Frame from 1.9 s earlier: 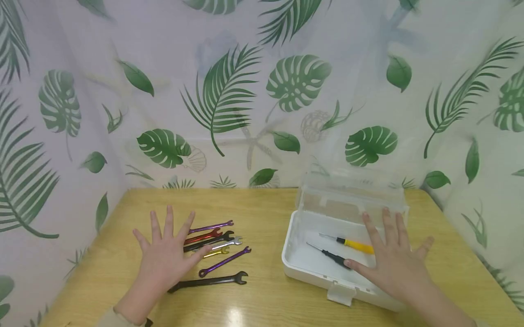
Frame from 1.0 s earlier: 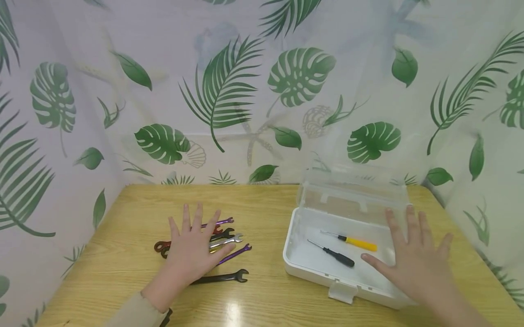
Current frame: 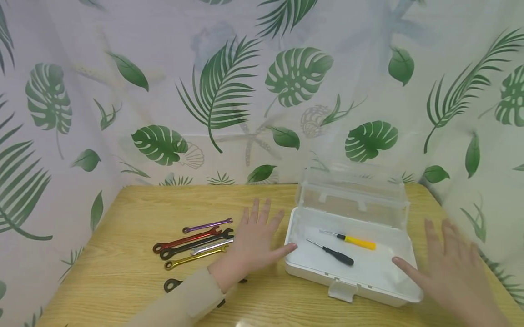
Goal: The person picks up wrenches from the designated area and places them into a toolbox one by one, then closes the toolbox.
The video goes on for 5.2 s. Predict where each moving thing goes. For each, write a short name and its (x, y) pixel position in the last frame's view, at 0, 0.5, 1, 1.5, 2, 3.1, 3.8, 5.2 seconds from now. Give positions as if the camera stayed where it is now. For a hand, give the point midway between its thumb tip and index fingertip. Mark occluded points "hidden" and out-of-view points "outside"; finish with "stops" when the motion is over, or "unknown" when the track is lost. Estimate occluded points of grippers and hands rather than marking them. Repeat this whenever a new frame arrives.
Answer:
white plastic toolbox with clear lid: (350, 241) (350, 241) (350, 240) (348, 241) (341, 239) (330, 237) (323, 236) (315, 236)
right hand: (407, 230) (397, 243) (394, 247) (393, 245) (385, 238) (375, 233) (367, 233) (360, 234)

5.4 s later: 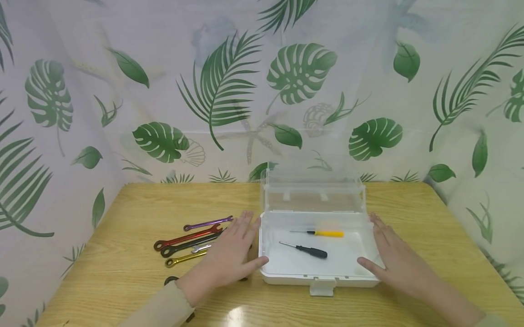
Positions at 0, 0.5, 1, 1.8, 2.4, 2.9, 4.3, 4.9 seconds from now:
small purple wrench: (209, 223) (209, 223) (209, 223) (209, 223) (214, 221) (213, 221) (216, 221) (218, 212)
left hand: (272, 230) (256, 220) (242, 210) (223, 208) (219, 216) (219, 218) (221, 219) (222, 211)

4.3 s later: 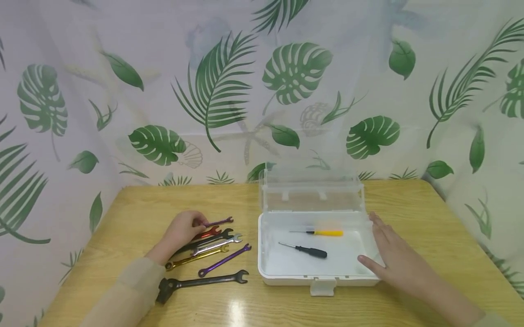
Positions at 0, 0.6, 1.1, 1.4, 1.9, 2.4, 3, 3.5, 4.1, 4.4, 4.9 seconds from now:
small purple wrench: (213, 223) (216, 215) (225, 204) (234, 199) (264, 206) (287, 210) (305, 222) stops
left hand: (219, 221) (221, 213) (228, 202) (236, 198) (264, 203) (286, 207) (303, 216) (305, 216) (305, 216) (303, 214) (290, 210)

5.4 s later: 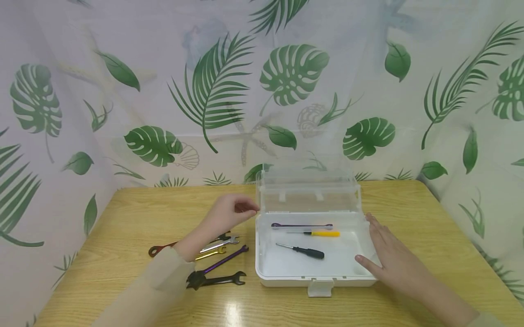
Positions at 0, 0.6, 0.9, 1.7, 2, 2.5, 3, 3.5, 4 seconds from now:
red wrench: (165, 247) (165, 247) (165, 247) (165, 247) (165, 247) (197, 238) stops
left hand: (266, 208) (239, 208) (229, 210) (212, 223) (210, 225) (208, 229) stops

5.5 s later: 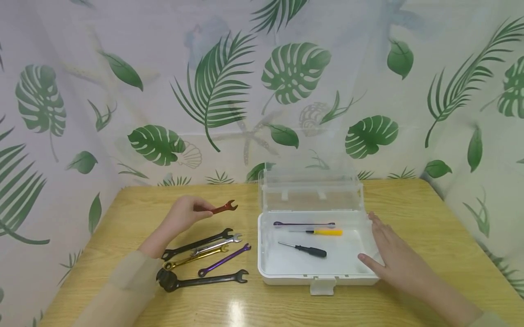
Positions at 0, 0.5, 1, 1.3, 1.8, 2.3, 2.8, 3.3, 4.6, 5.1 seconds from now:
red wrench: (215, 211) (230, 204) (258, 202) (274, 206) (294, 207) (311, 208) (316, 208) (319, 210) (305, 219) (305, 219)
left hand: (226, 208) (240, 202) (264, 201) (279, 203) (298, 204) (313, 206) (320, 206) (322, 208) (312, 206) (300, 202)

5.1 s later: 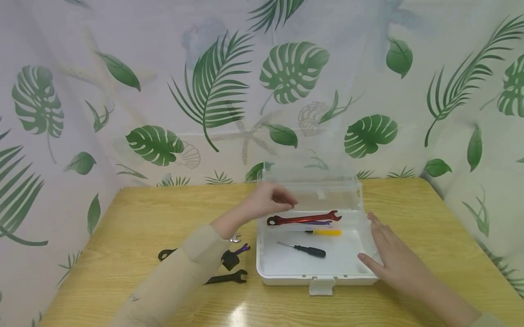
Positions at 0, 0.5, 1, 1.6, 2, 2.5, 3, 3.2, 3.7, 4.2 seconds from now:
black wrench: (167, 254) (167, 254) (167, 254) (167, 254) (167, 254) (167, 254) (198, 244) stops
left hand: (299, 202) (275, 200) (249, 205) (229, 208) (219, 221) (209, 234) (206, 237) stops

